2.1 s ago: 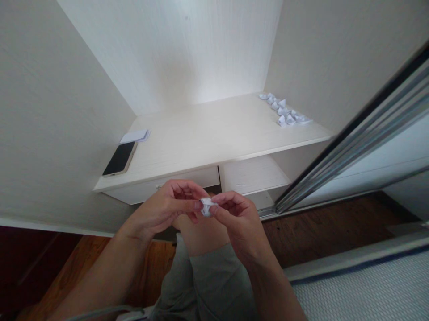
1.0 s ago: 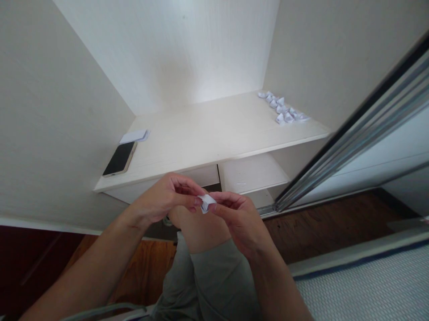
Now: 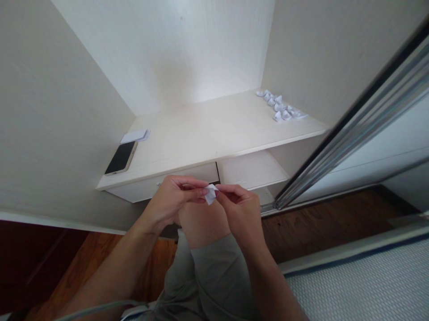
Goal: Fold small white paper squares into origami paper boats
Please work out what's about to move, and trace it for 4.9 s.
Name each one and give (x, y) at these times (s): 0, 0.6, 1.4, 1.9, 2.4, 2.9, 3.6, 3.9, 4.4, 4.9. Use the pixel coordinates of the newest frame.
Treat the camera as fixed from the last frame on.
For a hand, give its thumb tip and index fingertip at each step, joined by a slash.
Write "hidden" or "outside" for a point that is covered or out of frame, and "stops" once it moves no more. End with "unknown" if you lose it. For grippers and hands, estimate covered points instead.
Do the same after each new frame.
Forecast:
white origami paper boat: (210, 193) (211, 193) (211, 188) (217, 185) (223, 184) (226, 186) (224, 189) (225, 189) (210, 195) (210, 195)
left hand: (211, 192)/(210, 186) (213, 188)/(210, 184) (208, 186)/(205, 178) (213, 187)/(211, 175) (221, 189)/(217, 177) (222, 183)/(217, 179) (223, 185)/(213, 181) (225, 185)/(218, 179) (216, 191)/(217, 186) (212, 191)/(214, 187)
right hand: (214, 190)/(212, 187) (215, 189)/(213, 187) (218, 191)/(211, 190) (225, 187)/(222, 187) (225, 184)/(228, 184) (222, 187)/(227, 186) (219, 190)/(222, 190) (219, 189)/(221, 190) (214, 191)/(211, 190) (215, 192)/(210, 193)

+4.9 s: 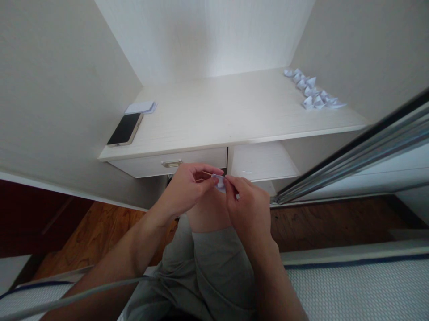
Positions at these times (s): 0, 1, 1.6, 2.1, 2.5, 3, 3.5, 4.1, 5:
white origami paper boat: (220, 182) (219, 192) (222, 199) (213, 202) (212, 199) (212, 205) (212, 201) (209, 201) (208, 204)
left hand: (223, 179)/(225, 174) (226, 194)/(225, 188) (214, 200)/(218, 205) (206, 200)/(202, 202) (208, 205)/(204, 205) (206, 209)/(205, 214) (207, 205)/(204, 211) (203, 204)/(206, 208) (203, 205)/(199, 211)
right hand: (226, 180)/(220, 180) (219, 189)/(218, 192) (225, 194)/(229, 200) (220, 203)/(222, 207) (220, 199)/(218, 204) (225, 207)/(219, 212) (221, 204)/(213, 202) (214, 203)/(210, 201) (217, 204)/(214, 208)

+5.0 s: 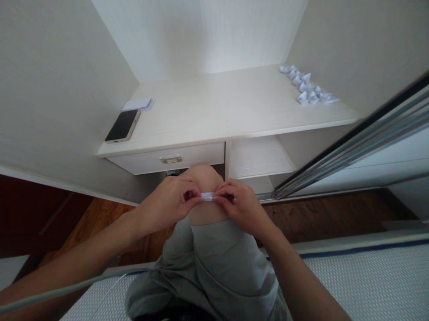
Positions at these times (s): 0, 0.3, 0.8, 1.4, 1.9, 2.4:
white origami paper boat: (207, 196) (208, 194) (213, 183) (234, 157) (247, 125) (303, 84)
left hand: (201, 197)/(198, 203) (201, 195)/(198, 200) (209, 180)/(200, 187) (231, 147)/(218, 162) (232, 107)/(232, 111) (227, 101)/(229, 105)
right hand: (216, 197)/(212, 200) (217, 194)/(213, 198) (221, 183)/(220, 188) (243, 162)/(239, 164) (251, 132)/(251, 137) (297, 83)/(302, 83)

